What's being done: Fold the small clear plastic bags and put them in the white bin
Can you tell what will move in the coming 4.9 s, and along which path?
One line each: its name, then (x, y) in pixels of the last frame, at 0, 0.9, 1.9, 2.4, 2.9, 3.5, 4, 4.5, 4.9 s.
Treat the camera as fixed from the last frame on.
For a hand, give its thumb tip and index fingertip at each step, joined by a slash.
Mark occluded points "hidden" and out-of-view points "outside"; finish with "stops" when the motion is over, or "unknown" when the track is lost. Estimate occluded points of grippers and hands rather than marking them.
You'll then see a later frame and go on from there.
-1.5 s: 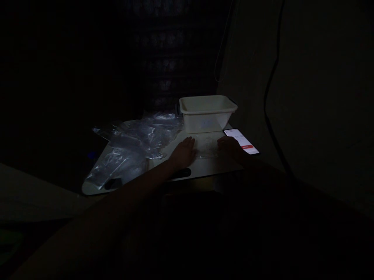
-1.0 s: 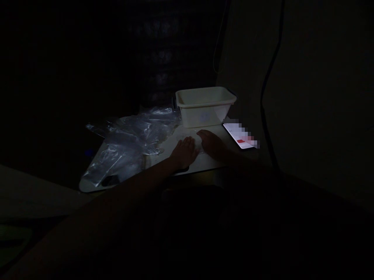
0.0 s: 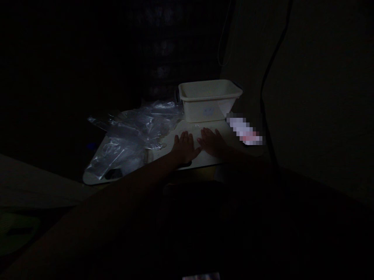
left hand: (202, 147)/(191, 135) (195, 139)/(194, 130) (198, 142)/(191, 132) stops
right hand: (199, 141)/(200, 132) (203, 136)/(202, 127) (202, 139)/(201, 131) (206, 139)/(207, 130) (198, 138)/(197, 131) (206, 138)/(206, 130) (208, 137)/(209, 129) (210, 138)/(207, 133) (198, 138)/(196, 129)

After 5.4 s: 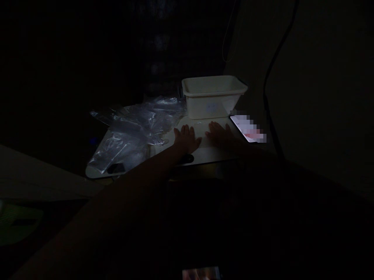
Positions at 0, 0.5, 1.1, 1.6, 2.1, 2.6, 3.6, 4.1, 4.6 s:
small clear plastic bag: (201, 133) (201, 133) (201, 133) (201, 135) (204, 132) (205, 134) (200, 132) (209, 130) (198, 132)
left hand: (201, 138)/(192, 128) (199, 134)/(190, 126) (198, 135)/(192, 127) (199, 136)/(192, 127) (192, 133)/(190, 128) (207, 146)/(205, 142) (212, 146)/(209, 148) (198, 118)/(202, 121) (186, 120)/(191, 126)
right hand: (207, 135)/(207, 126) (208, 135)/(207, 127) (208, 136)/(207, 128) (209, 136)/(207, 128) (216, 133)/(209, 126) (214, 136)/(209, 131) (220, 135)/(212, 129) (232, 111)/(215, 117) (217, 117)/(202, 126)

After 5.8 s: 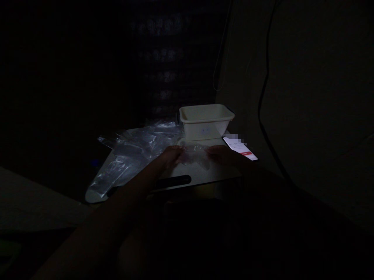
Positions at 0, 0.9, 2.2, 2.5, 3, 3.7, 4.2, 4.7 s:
left hand: (185, 151)/(185, 151) (183, 153)/(185, 150) (191, 161)/(189, 151) stops
right hand: (208, 151)/(210, 153) (211, 152)/(209, 151) (196, 157)/(189, 150) (190, 159)/(187, 155) (192, 159)/(191, 151) (204, 157)/(205, 149) (207, 155)/(210, 147) (194, 153)/(194, 146)

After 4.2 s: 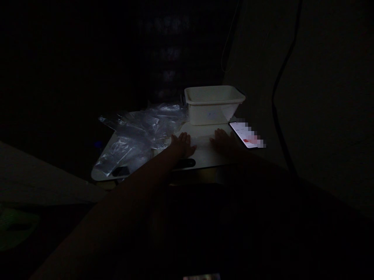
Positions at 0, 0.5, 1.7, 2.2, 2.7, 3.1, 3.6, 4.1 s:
small clear plastic bag: (200, 142) (197, 142) (194, 142) (199, 142) (202, 143) (202, 142) (202, 139) (196, 133)
left hand: (196, 146)/(189, 135) (196, 146)/(190, 136) (195, 146)/(190, 136) (196, 146)/(190, 136) (197, 146)/(189, 136) (194, 147)/(188, 137) (194, 137)/(192, 134) (194, 130)/(193, 132)
right hand: (212, 141)/(214, 133) (199, 138)/(199, 130) (193, 144)/(193, 137) (207, 144)/(203, 137) (218, 140)/(212, 137) unknown

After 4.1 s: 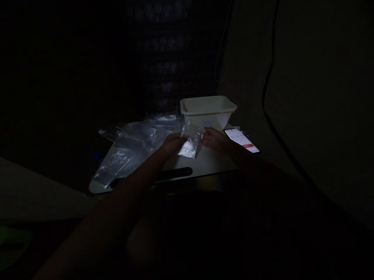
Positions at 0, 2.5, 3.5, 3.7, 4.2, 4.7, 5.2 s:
small clear plastic bag: (192, 142) (195, 149) (194, 149) (193, 153) (194, 156) stops
left hand: (190, 139)/(190, 141) (187, 153)/(186, 155) (192, 154)/(192, 142) (195, 156)/(193, 146) stops
right hand: (202, 130)/(200, 134) (204, 152)/(199, 145) (197, 151)/(194, 141) (195, 157)/(191, 146) (192, 161)/(192, 147) stops

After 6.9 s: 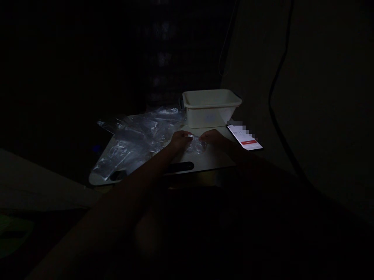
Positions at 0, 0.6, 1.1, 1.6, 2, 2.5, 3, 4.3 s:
small clear plastic bag: (197, 144) (199, 134) (200, 132) (212, 103) (211, 94) (208, 107) (200, 120) hidden
left hand: (192, 139)/(192, 137) (195, 139)/(193, 140) (197, 136)/(196, 139) (184, 100)/(183, 110) (187, 105)/(184, 110) (189, 120)/(185, 120) stops
right hand: (199, 139)/(201, 142) (201, 134)/(204, 135) (208, 132)/(210, 137) (218, 105)/(219, 109) (217, 94)/(220, 98) (213, 107)/(215, 110) (203, 126)/(209, 124) unknown

